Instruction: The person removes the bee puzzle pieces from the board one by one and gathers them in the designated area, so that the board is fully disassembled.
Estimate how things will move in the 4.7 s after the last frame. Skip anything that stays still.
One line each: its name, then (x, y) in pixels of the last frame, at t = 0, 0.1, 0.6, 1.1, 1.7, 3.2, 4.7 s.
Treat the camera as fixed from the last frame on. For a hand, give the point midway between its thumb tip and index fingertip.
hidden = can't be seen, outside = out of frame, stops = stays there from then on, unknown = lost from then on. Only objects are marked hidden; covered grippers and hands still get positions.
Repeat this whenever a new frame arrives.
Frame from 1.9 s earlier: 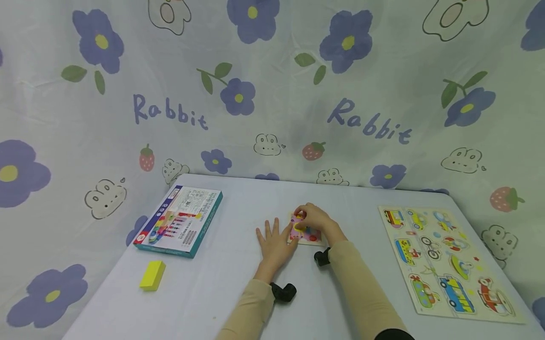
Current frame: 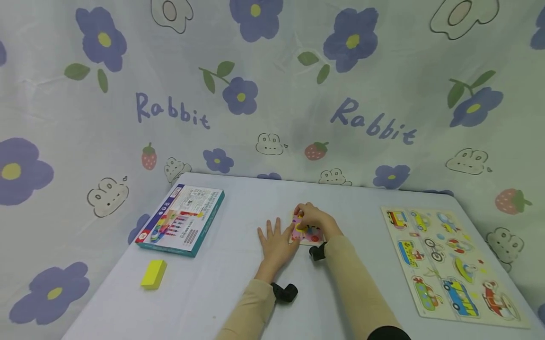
pink corner puzzle piece: (298, 213) (298, 214) (297, 217) (298, 216) (318, 212) (336, 219) (336, 219)
right hand: (291, 223) (291, 222) (291, 221) (295, 213) (314, 207) (336, 218) (298, 220)

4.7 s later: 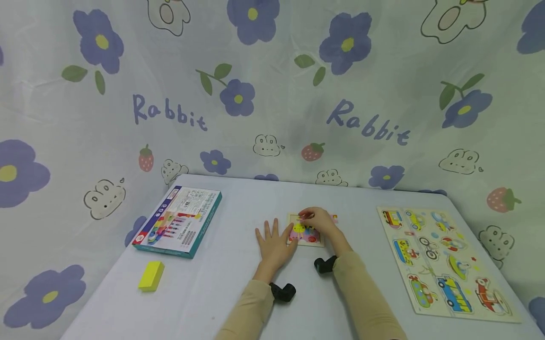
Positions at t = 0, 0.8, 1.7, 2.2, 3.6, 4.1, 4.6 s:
pink puzzle piece with bee antennae: (304, 218) (303, 220) (306, 214) (319, 210) (344, 220) stops
right hand: (296, 220) (293, 223) (302, 211) (318, 206) (346, 218) stops

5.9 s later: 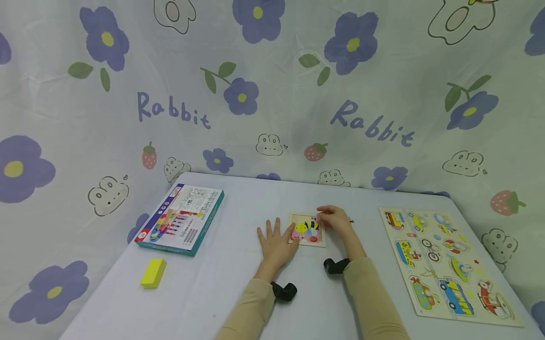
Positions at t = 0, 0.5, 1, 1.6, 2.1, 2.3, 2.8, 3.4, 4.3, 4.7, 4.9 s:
pink puzzle piece with bee stripes: (315, 221) (315, 222) (314, 221) (314, 222) (312, 221) (312, 221) (312, 220) (320, 213) (353, 215) (358, 223) (358, 223)
right hand: (314, 214) (308, 224) (308, 227) (307, 228) (305, 224) (305, 224) (305, 223) (319, 211) (356, 213) (362, 221) (361, 223)

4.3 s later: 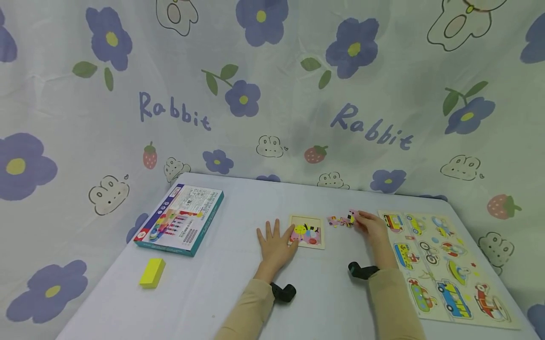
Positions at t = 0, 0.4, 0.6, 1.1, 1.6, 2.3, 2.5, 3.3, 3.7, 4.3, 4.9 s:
right hand: (356, 215) (361, 223) (360, 224) (360, 225) (359, 226) (358, 222) (354, 219) (328, 213) (316, 214) (297, 225) (292, 231)

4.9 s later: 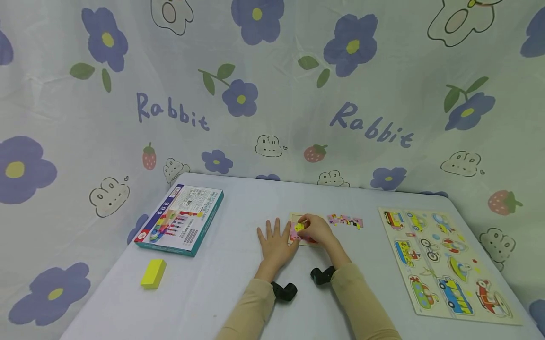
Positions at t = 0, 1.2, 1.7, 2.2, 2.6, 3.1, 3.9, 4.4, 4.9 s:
yellow bee face puzzle piece: (300, 227) (308, 222) (328, 222) (334, 228) (335, 228) (336, 229) (335, 229) hidden hidden
right hand: (293, 230) (306, 219) (327, 220) (336, 226) (337, 229) (338, 229) (338, 228) (329, 219) (315, 218)

